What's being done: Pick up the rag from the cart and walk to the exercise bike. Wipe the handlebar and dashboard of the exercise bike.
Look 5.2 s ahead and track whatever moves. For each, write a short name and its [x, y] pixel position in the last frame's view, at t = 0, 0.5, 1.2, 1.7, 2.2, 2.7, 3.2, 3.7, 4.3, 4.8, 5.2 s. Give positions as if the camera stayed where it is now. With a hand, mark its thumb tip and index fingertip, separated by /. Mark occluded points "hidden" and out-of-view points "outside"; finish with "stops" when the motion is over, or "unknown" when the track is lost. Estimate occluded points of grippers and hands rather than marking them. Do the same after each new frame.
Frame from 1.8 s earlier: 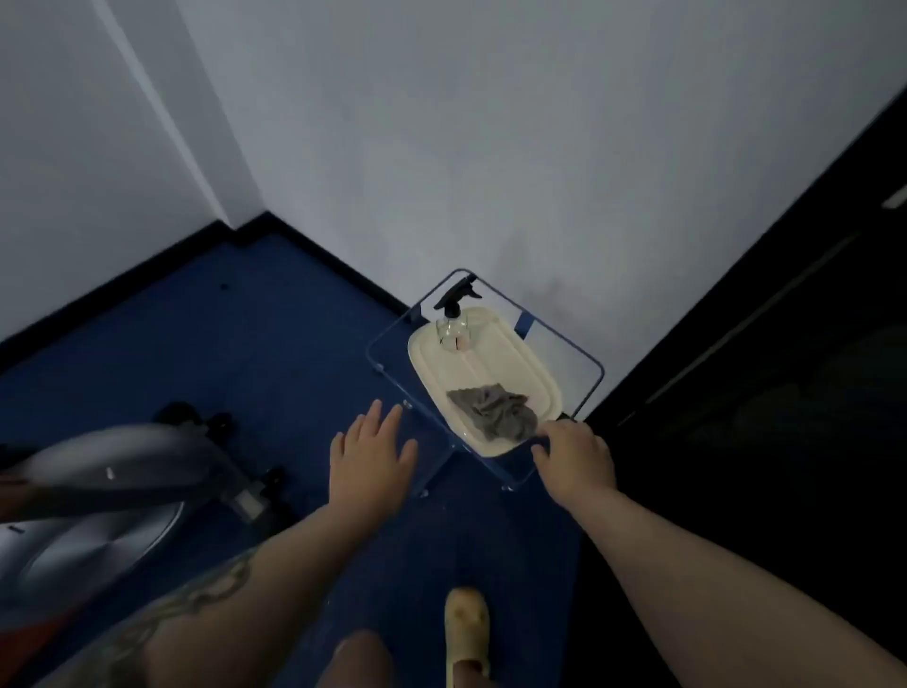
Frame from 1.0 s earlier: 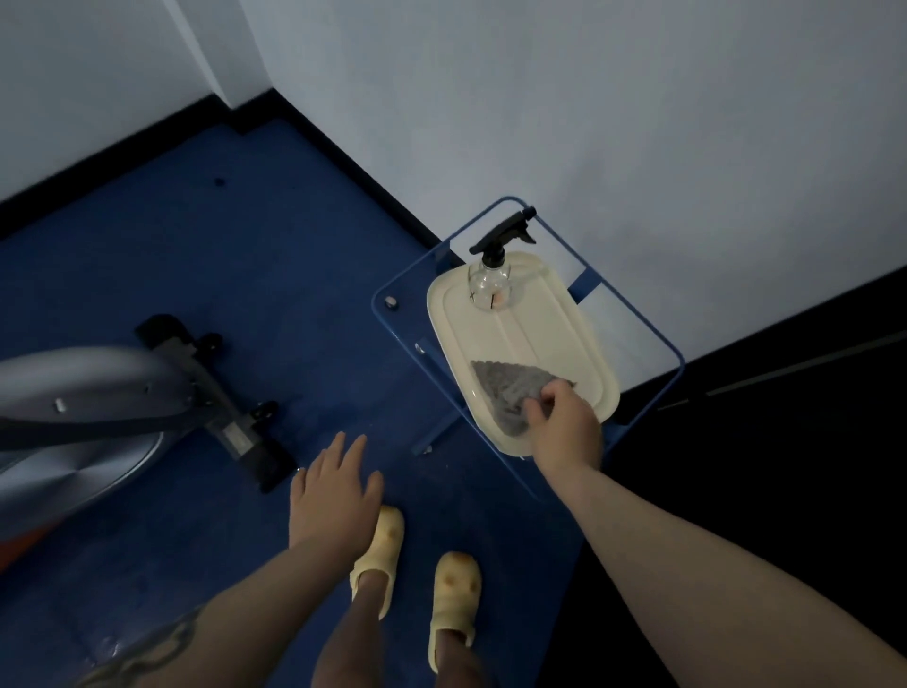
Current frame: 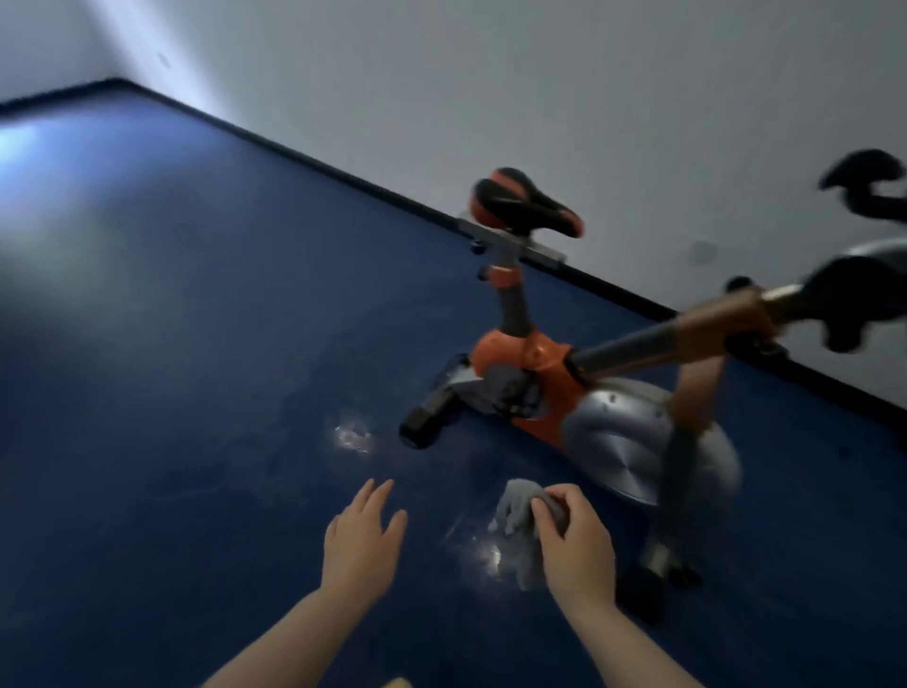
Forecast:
gray rag: [519, 528] [386, 379] [315, 232] [365, 176] [425, 139] [496, 117] [583, 118] [665, 110] [791, 91] [891, 133] [902, 139]
left hand: [400, 506]/[386, 474] [316, 386]/[307, 371] [270, 229]/[269, 224] [341, 160]/[346, 155] [409, 123]/[415, 120] [504, 114]/[517, 114] [600, 118]/[616, 120] [696, 120]/[718, 122] [842, 118]/[878, 116] outside outside
right hand: [535, 501]/[536, 510] [398, 356]/[397, 358] [326, 224]/[325, 223] [375, 167]/[372, 166] [440, 132]/[436, 131] [513, 118]/[507, 117] [602, 123]/[596, 121] [683, 124]/[678, 121] [829, 99]/[828, 100] [872, 162]/[895, 159] [871, 171]/[891, 169]

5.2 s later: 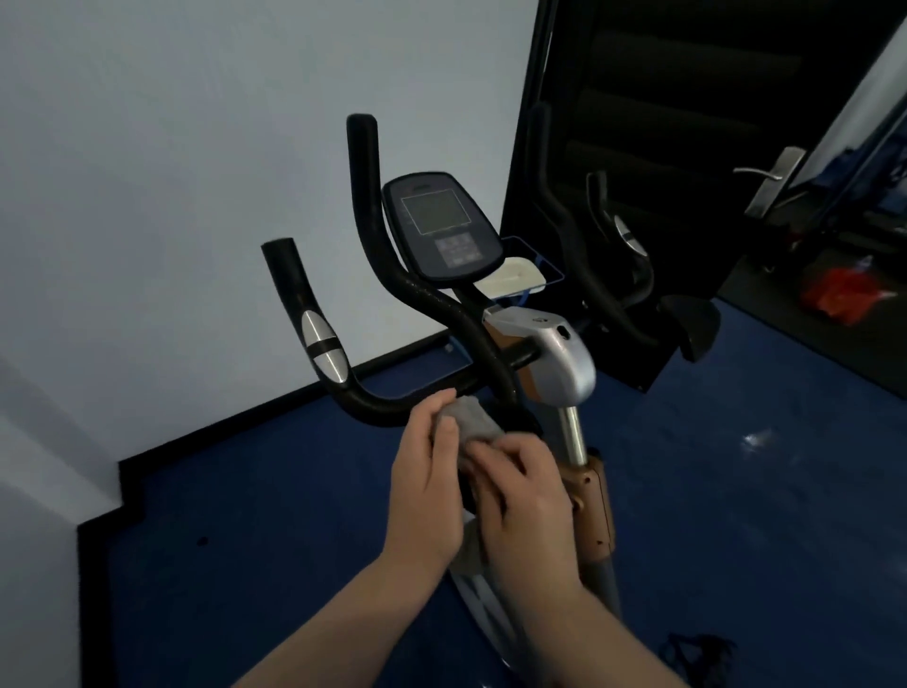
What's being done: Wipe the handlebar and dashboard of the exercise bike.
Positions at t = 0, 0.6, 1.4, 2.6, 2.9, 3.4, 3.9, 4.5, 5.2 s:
gray rag: [471, 433] [517, 428] [473, 406] [477, 334] [440, 317] [432, 309] [442, 305] [481, 351] [426, 298]
left hand: [446, 416]/[463, 392] [443, 420]/[464, 401] [432, 426]/[447, 430] [456, 380]/[449, 354] [452, 381]/[447, 354] [449, 383]/[444, 355] [449, 384]/[444, 357] [455, 382]/[450, 352] [448, 378]/[444, 345]
right hand: [471, 466]/[466, 439] [527, 439]/[508, 425] [500, 420]/[481, 396] [486, 349]/[476, 336] [450, 297]/[437, 289] [433, 297]/[417, 283] [462, 319]/[446, 301] [487, 357]/[477, 347] [413, 304]/[403, 276]

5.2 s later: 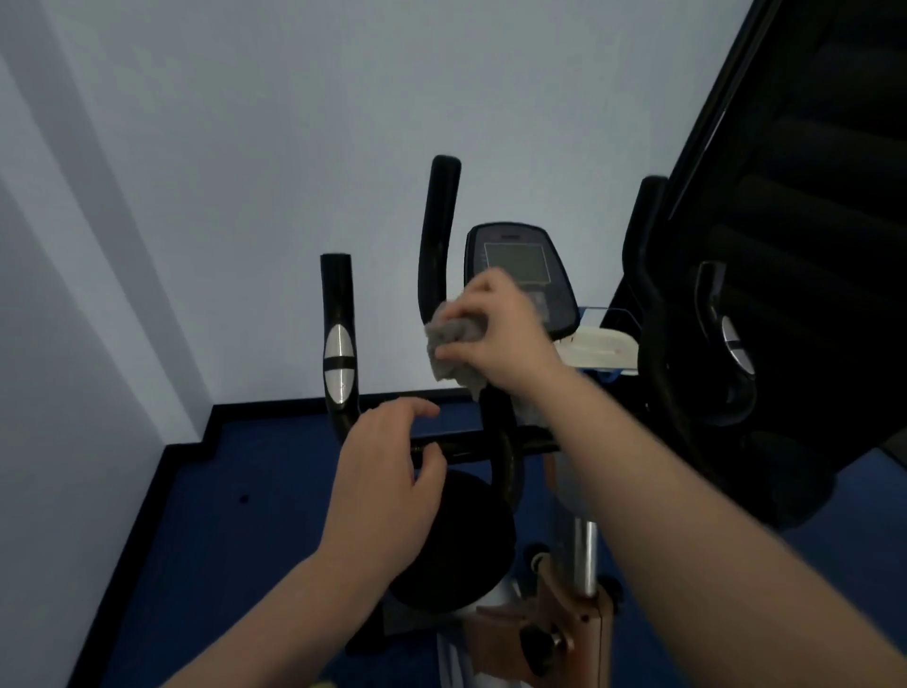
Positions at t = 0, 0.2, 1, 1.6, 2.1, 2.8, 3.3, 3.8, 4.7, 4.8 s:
gray rag: [452, 349] [466, 355] [432, 317] [425, 218] [423, 199] [444, 189] [432, 184] [413, 218] [409, 244] [412, 217]
left hand: [437, 439]/[444, 403] [436, 436]/[443, 400] [358, 258]/[376, 257] [358, 255]/[376, 256] [359, 258]/[378, 257] [358, 254]/[378, 258] [359, 255]/[377, 258] [361, 260]/[374, 260] stops
right hand: [437, 351]/[436, 321] [454, 390]/[452, 367] [439, 335]/[435, 311] [444, 200]/[451, 174] [432, 163]/[442, 132] [456, 180]/[461, 152] [447, 200]/[431, 183] [407, 268]/[407, 252] [410, 256]/[405, 250] [416, 211]/[404, 207]

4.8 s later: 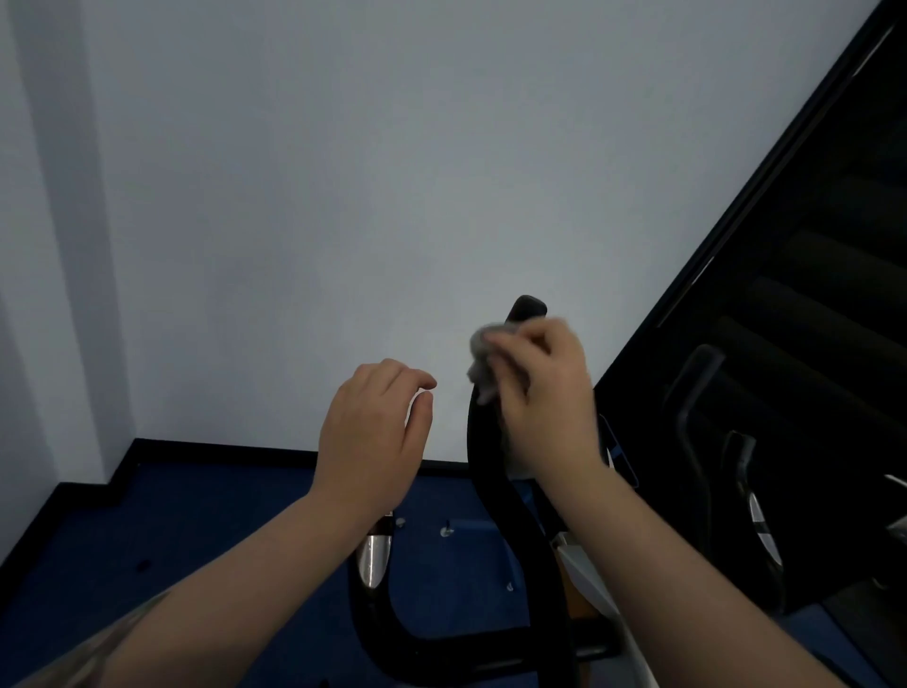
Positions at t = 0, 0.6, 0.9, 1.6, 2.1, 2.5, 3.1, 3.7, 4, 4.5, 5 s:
gray rag: [489, 357] [515, 365] [513, 361] [509, 432] [541, 547] [563, 620] [615, 627] [600, 625] [546, 600] [455, 620] [465, 644]
left hand: [419, 394]/[427, 390] [420, 391]/[430, 389] [421, 392]/[431, 390] [421, 392]/[434, 387] [481, 491]/[499, 468] [532, 647]/[544, 597] [518, 640]/[522, 591] [519, 639]/[528, 594] [485, 615]/[525, 604] [404, 504]/[427, 511] [422, 521]/[436, 529]
right hand: [495, 352]/[481, 344] [524, 318]/[510, 295] [532, 275]/[520, 274] [522, 397]/[514, 375] [544, 565]/[535, 536] outside/[559, 648] [603, 630]/[614, 622] [590, 681]/[579, 641] [529, 616]/[522, 590] [461, 661]/[452, 600] [476, 666]/[463, 611]

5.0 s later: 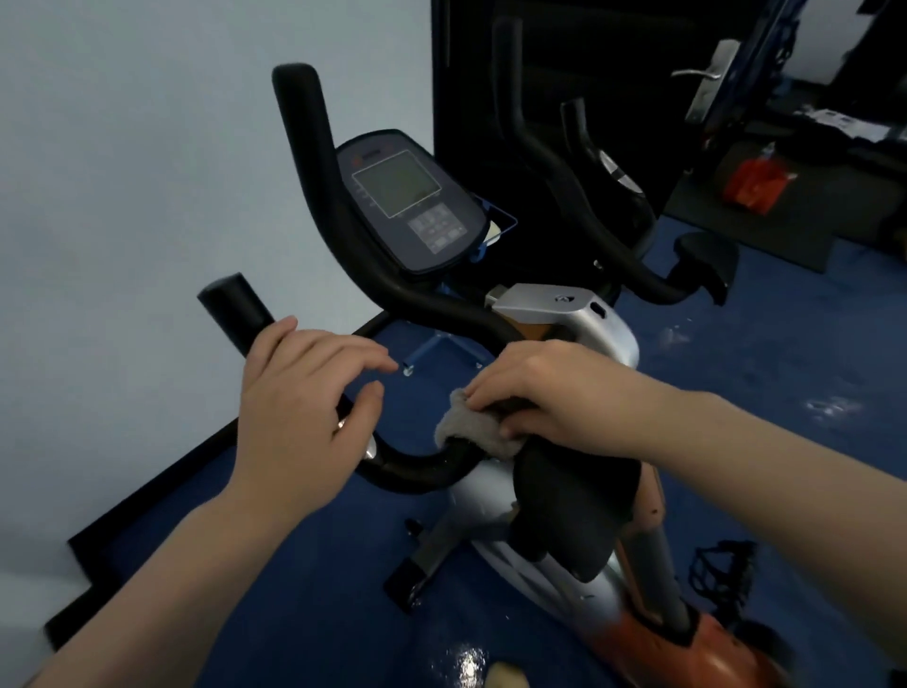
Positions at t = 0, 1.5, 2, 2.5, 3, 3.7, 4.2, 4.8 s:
gray rag: [475, 424] [172, 392] [245, 367] [264, 432] [251, 354] [339, 496] [359, 493] [408, 500]
left hand: [371, 376]/[388, 372] [157, 291]/[204, 227] [164, 281]/[238, 242] [190, 291]/[268, 261] [145, 274]/[256, 240] [323, 338]/[338, 334] [356, 368]/[334, 390] [354, 370]/[333, 395]
right hand: [492, 429]/[457, 407] [179, 271]/[219, 236] [254, 386]/[300, 331] [296, 399]/[305, 369] [249, 332]/[265, 317] [406, 432]/[406, 412] [449, 427]/[479, 422] [470, 404]/[501, 404]

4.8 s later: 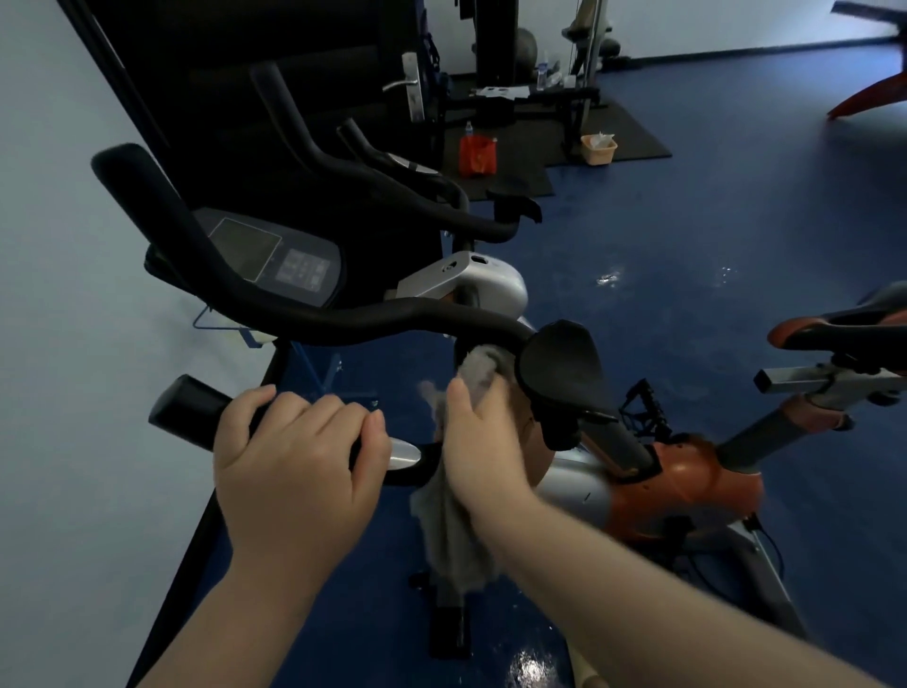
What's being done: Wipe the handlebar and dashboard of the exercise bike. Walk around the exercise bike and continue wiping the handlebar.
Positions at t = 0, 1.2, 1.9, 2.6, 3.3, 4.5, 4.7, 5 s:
gray rag: [453, 489] [306, 495] [399, 478] [404, 472] [428, 464] outside outside outside
left hand: [353, 397]/[341, 442] [131, 430]/[166, 347] [341, 408]/[347, 415] [358, 414]/[370, 388] [363, 415]/[376, 416] outside outside outside
right hand: [452, 374]/[466, 366] [258, 371]/[252, 379] [427, 401]/[414, 414] [422, 379]/[484, 368] [442, 374]/[474, 364] outside outside outside

